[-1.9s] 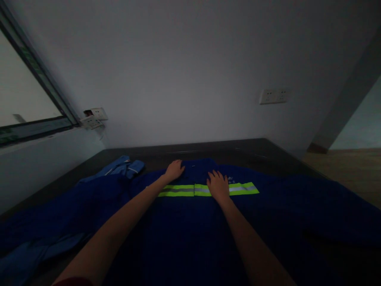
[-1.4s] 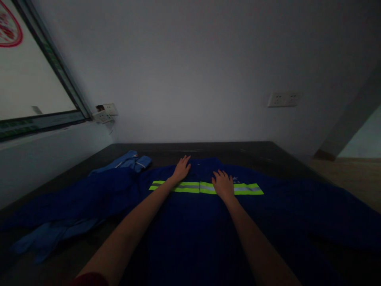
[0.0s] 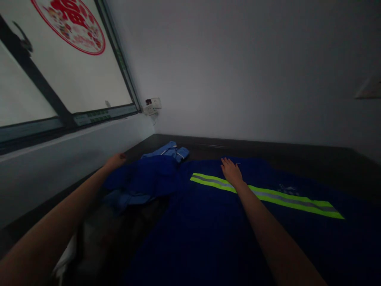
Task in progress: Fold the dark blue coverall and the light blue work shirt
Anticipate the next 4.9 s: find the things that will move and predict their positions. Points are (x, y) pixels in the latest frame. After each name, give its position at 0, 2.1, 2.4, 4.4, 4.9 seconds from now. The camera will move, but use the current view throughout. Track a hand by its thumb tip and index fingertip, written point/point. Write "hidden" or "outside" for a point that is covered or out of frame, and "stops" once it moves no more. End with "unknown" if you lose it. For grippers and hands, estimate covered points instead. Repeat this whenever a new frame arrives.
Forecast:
right hand: (223, 165)/(222, 159) (182, 185)/(194, 168) (181, 195)/(194, 174) outside/(336, 283) outside/(335, 285)

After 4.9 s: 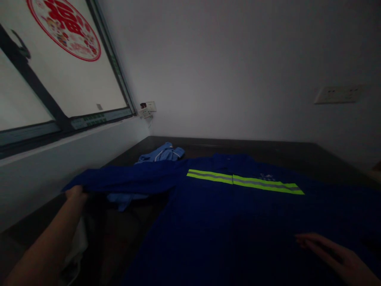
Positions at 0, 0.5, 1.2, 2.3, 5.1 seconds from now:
right hand: (306, 245)/(296, 240) (304, 246)/(294, 240) (306, 242)/(296, 242) outside (250, 215)/(243, 193)

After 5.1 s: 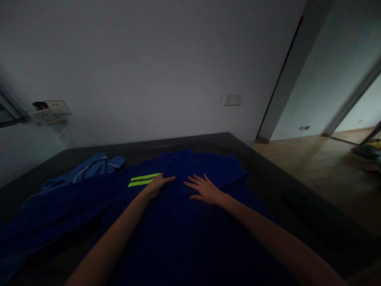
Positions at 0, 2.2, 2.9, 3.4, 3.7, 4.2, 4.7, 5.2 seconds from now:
right hand: (190, 199)/(185, 183) (214, 164)/(215, 158) (213, 161)/(213, 156) (211, 167)/(212, 160) (210, 167)/(210, 160) (210, 167)/(210, 160) (205, 170)/(204, 163) (212, 163)/(213, 158)

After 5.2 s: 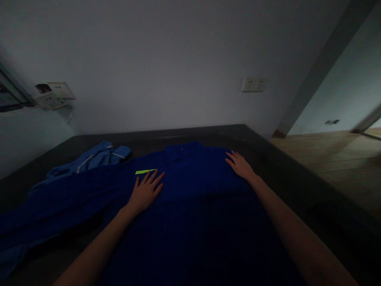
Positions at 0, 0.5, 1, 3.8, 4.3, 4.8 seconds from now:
dark blue coverall with reflective stripe: (185, 201) (185, 201) (185, 201) hidden (176, 210) (180, 216)
right hand: (225, 159)/(226, 153) (224, 162)/(225, 155) (232, 189)/(227, 175) unknown

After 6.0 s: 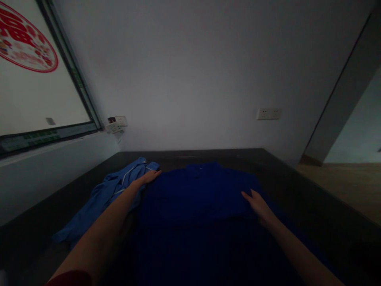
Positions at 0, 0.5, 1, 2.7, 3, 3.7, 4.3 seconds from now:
dark blue coverall with reflective stripe: (201, 218) (205, 219) (204, 224) (204, 228) (202, 227) (202, 214) (202, 214)
right hand: (241, 190)/(237, 188) (253, 201)/(250, 204) (256, 214)/(261, 205) unknown

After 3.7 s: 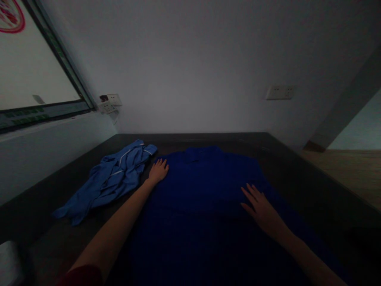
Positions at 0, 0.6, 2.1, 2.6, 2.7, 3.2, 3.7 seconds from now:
left hand: (168, 166)/(166, 160) (167, 165)/(164, 158) (177, 160)/(177, 154) (177, 157)/(177, 151) (177, 156)/(177, 151) (164, 167)/(163, 161) (153, 172)/(155, 163)

